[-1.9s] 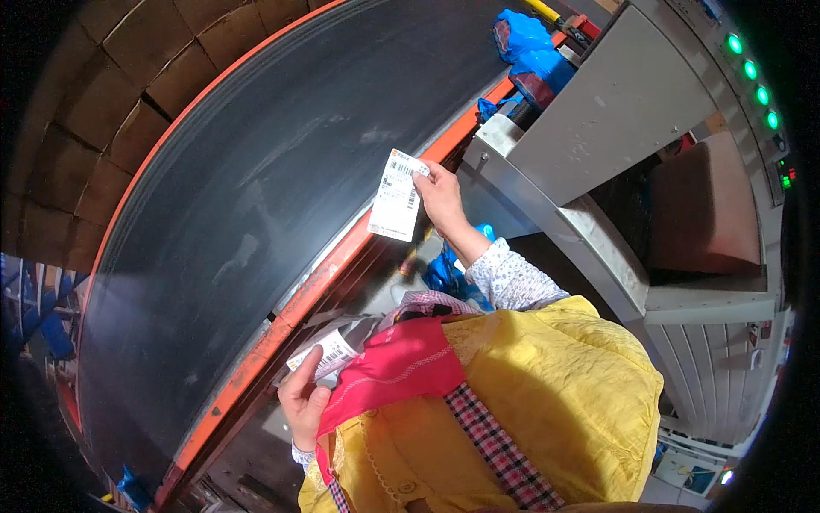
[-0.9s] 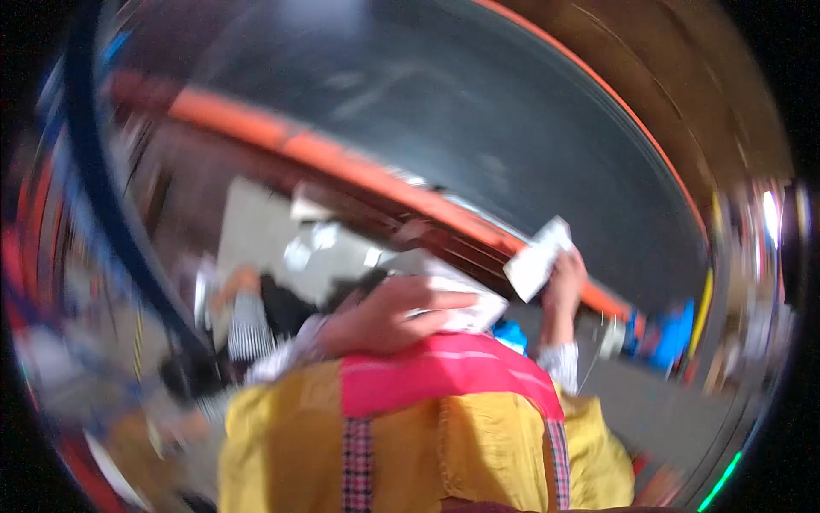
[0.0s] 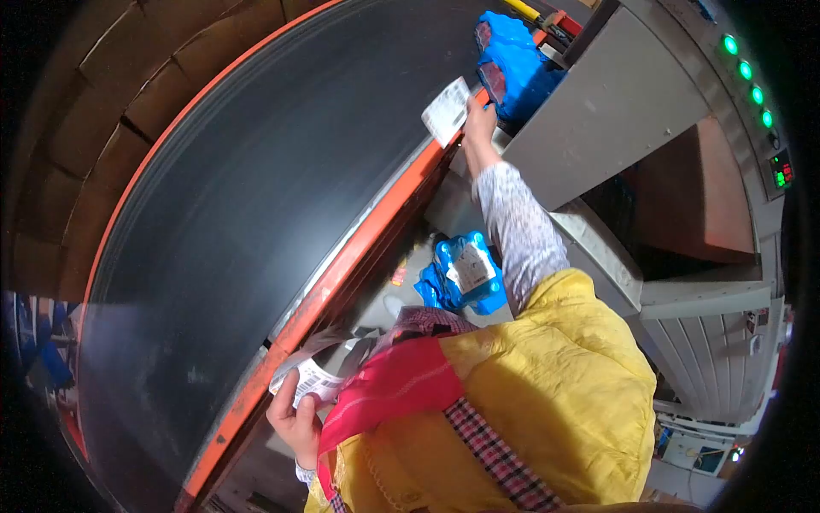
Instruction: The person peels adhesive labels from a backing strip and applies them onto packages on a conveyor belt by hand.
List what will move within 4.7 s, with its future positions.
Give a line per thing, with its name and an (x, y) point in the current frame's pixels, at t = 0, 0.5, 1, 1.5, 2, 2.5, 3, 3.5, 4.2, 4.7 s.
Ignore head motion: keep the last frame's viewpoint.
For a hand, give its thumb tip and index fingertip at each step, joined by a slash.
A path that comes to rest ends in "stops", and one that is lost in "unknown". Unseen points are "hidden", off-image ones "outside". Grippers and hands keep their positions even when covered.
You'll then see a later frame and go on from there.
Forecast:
backing strip of white labels: (311, 374) (299, 304) (309, 288) (295, 303) (316, 318) (290, 359) (273, 382) (323, 338) (292, 319) (310, 265)
white shipping label: (447, 112) (457, 63) (411, 66) (423, 68) (416, 80) (416, 80) (416, 80) (416, 80) (416, 80) hidden
white shipping label: hidden hidden hidden hidden hidden hidden (435, 139) (323, 229) (431, 83) (465, 62)
blue shrink-wrapped package: (523, 80) (507, 68) (460, 67) (423, 86) (206, 301) stops
left hand: (307, 399)/(293, 375) (286, 315)/(277, 297) (291, 300)/(278, 283) (280, 315)/(271, 295) (313, 325)/(265, 296) (260, 382)/(272, 366) (272, 403)/(249, 380) (322, 353)/(310, 328) (294, 326)/(273, 312) (305, 284)/(283, 260)
right hand: (469, 97)/(489, 97) (484, 64)/(506, 91) (424, 65)/(438, 56) (412, 71)/(430, 55) (311, 315)/(287, 293) (311, 334)/(298, 327) (446, 114)/(420, 118) (309, 181)/(292, 197) (453, 66)/(444, 71) (478, 45)/(492, 55)

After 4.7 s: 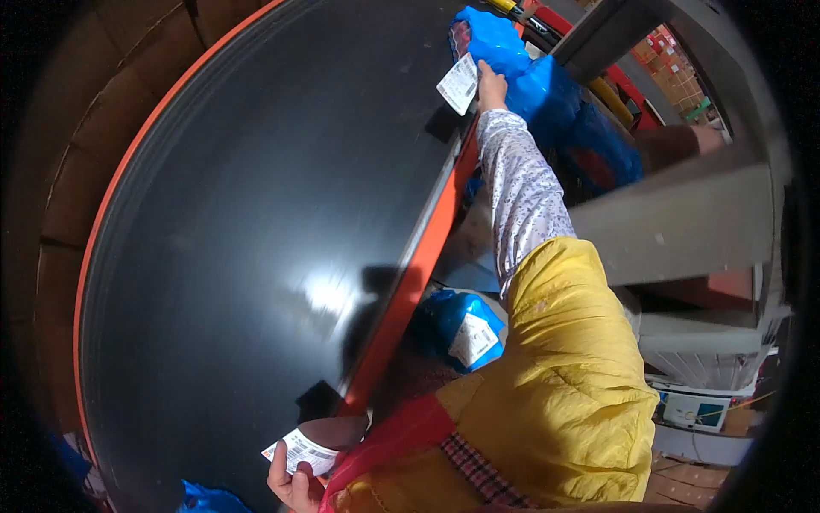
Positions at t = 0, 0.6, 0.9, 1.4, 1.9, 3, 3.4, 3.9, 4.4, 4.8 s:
backing strip of white labels: (310, 448) (309, 454) (341, 448) (464, 250) (433, 375) (371, 437) (349, 453) (383, 426) (415, 428) (427, 506)
white shipping label: (459, 83) (487, 56) (476, 45) (526, 39) (479, 94) (283, 148) (437, 50) (453, 50) (300, 133) (225, 161)
blue shrink-wrapped package: (492, 42) (478, 43) (492, 47) (517, 34) (499, 67) (466, 73) (449, 74) (445, 75) (359, 120) (267, 149)
left hand: (314, 471)/(277, 449) (287, 471)/(288, 451) (318, 438)/(310, 413) (452, 232)/(425, 228) (413, 407)/(377, 376) (340, 466)/(327, 434) (320, 483)/(305, 452) (363, 459)/(346, 438) (390, 463)/(360, 435) outside
right hand: (479, 62)/(494, 73) (516, 39)/(511, 49) (517, 36)/(520, 46) (551, 36)/(550, 44) (523, 70)/(529, 78) (314, 120)/(298, 132) (454, 55)/(470, 35) (436, 47)/(453, 34) (382, 84)/(403, 68) (302, 98)/(300, 64)

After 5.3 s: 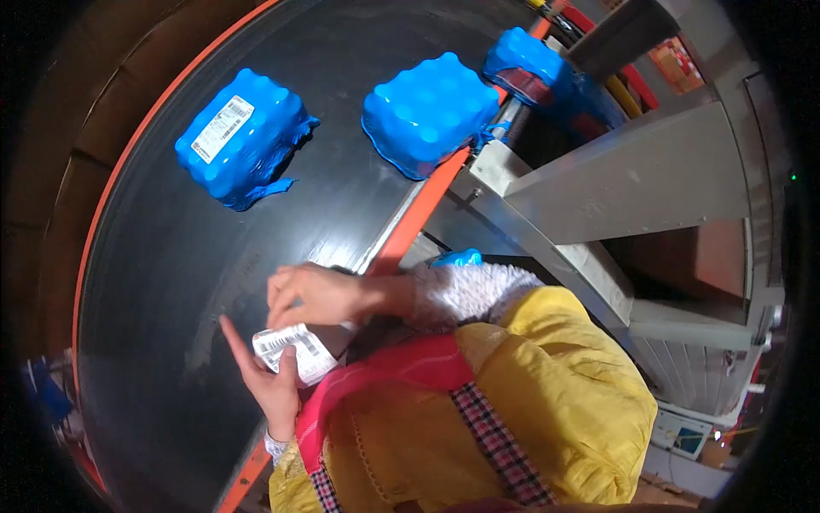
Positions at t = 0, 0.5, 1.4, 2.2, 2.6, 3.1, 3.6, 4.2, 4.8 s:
backing strip of white labels: (295, 353) (322, 293) (367, 183) (381, 177) (423, 142) (492, 108) (505, 110) (455, 110) (500, 92)
white shipping label: hidden hidden hidden (500, 83) (534, 68) (510, 68) stops
left hand: (291, 350)/(229, 318) (302, 283)/(307, 283) (370, 192)/(343, 168) (351, 174)/(332, 175) (419, 135)/(406, 133) (490, 110)/(482, 96) (492, 106)/(489, 109) (456, 103)/(437, 99) (499, 88)/(489, 78)
right hand: (286, 333)/(273, 322) (323, 258)/(316, 253) (415, 155)/(401, 129) (513, 83)/(513, 81) (537, 73)/(554, 72) (500, 69)/(499, 65) (509, 100)/(506, 97) (551, 60)/(557, 61) (525, 64)/(531, 62)

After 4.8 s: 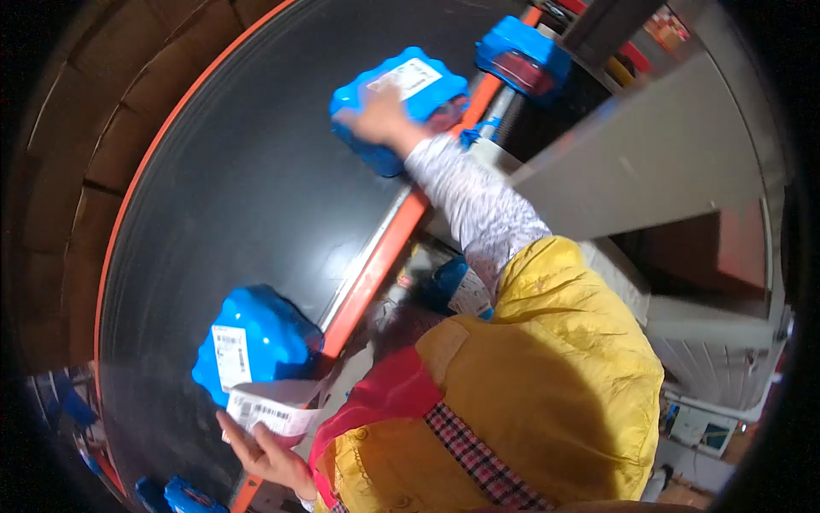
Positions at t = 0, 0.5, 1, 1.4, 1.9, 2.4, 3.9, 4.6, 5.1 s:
backing strip of white labels: (272, 410) (367, 370) (451, 192) (466, 149) (512, 408) (468, 143) (459, 67) (466, 79) (492, 69)
white shipping label: (404, 81) (421, 78) (421, 78) (421, 78) (421, 78) (421, 78) hidden hidden hidden
white shipping label: hidden hidden hidden (518, 35) (500, 26) (506, 24) (544, 8) (515, 4) (515, 4)
left hand: (256, 430)/(221, 415) (331, 342)/(322, 324) (421, 207)/(421, 220) (446, 186)/(416, 192) (522, 381)/(482, 433) (475, 142)/(451, 130) (456, 60)/(434, 54) (456, 71)/(437, 46) (458, 54)/(455, 64)
right hand: (341, 119)/(361, 91) (357, 353)/(351, 336) (471, 167)/(461, 164) (515, 40)/(507, 38) (517, 18)/(509, 12) (529, 23)/(529, 20) (548, 4)/(567, 7) (489, 29)/(496, 19) (503, 41)/(500, 42)

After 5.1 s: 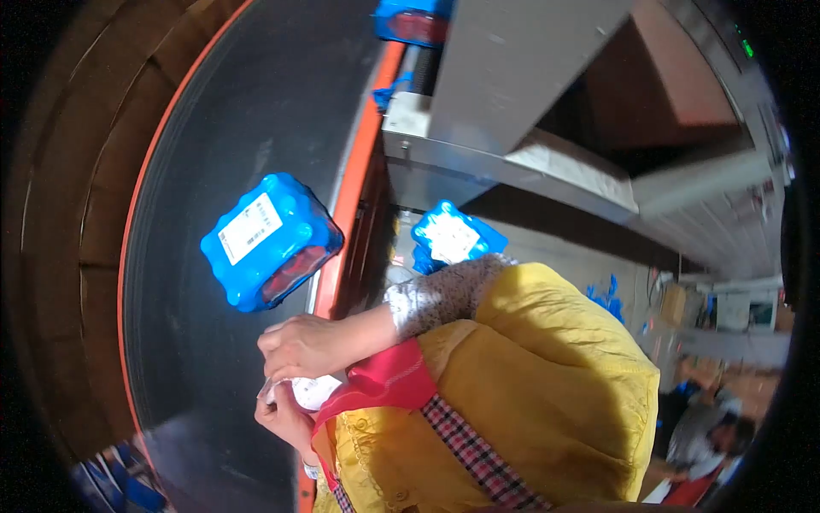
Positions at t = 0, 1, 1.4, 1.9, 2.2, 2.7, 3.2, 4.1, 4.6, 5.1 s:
backing strip of white labels: (307, 389) (267, 277) (316, 219) (309, 263) (298, 226) (296, 231) (306, 245) (311, 321) (306, 415) (307, 361)
white shipping label: hidden (330, 67) (339, 65) outside outside outside outside (346, 66) stops
white shipping label: hidden hidden hidden hidden hidden hidden hidden hidden (340, 132) (348, 116)
blue shrink-wrapped package: (413, 19) (413, 19) (413, 19) (413, 19) outside outside (375, 1) (285, 186) stops
left hand: (270, 389)/(280, 379) (269, 286)/(239, 280) (309, 232)/(288, 228) (293, 270)/(276, 265) (279, 233)/(268, 231) (283, 235)/(269, 234) (287, 253)/(272, 252) (307, 357)/(312, 344) (300, 429)/(283, 442) (309, 380)/(287, 380)
right hand: (282, 377)/(281, 374) (338, 58)/(335, 59) (351, 48)/(352, 46) outside outside outside (341, 15)/outside (320, 300)/(311, 302) (344, 119)/(339, 111) (364, 98)/(361, 88)

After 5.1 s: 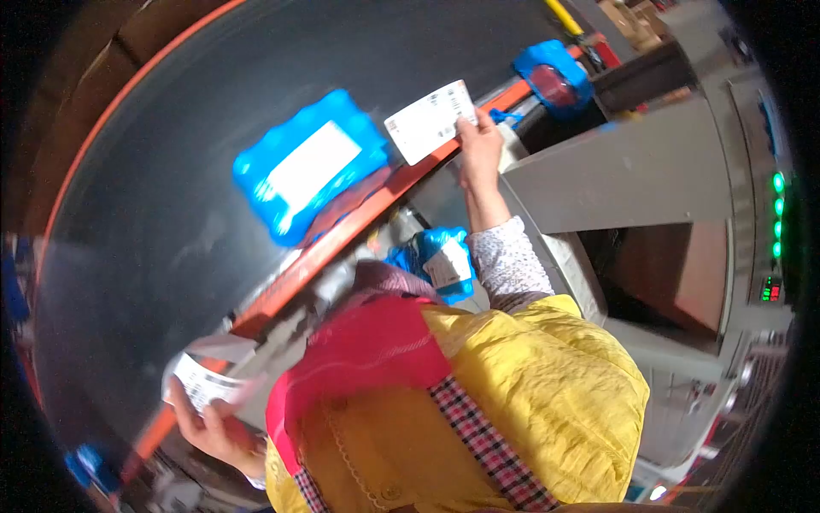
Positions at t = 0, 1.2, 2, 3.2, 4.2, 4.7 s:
backing strip of white labels: (209, 376) (312, 183) (295, 200) (312, 409) outside (277, 382)
white shipping label: (430, 122) (559, 62) (552, 57) (454, 82) stops
white shipping label: hidden hidden hidden hidden (360, 174) (462, 103)
blue shrink-wrapped package: (553, 77) (542, 64) (537, 58) (440, 101) stops
left hand: (204, 407)/(173, 381) (295, 182)/(272, 177) (280, 209)/(247, 192) (317, 418)/(322, 414) outside (274, 409)/(230, 401)
right hand: (460, 117)/(463, 105) (570, 62)/(578, 65) (556, 64)/(567, 79) (330, 405)/(310, 407) (381, 150)/(374, 156) (485, 104)/(483, 96)

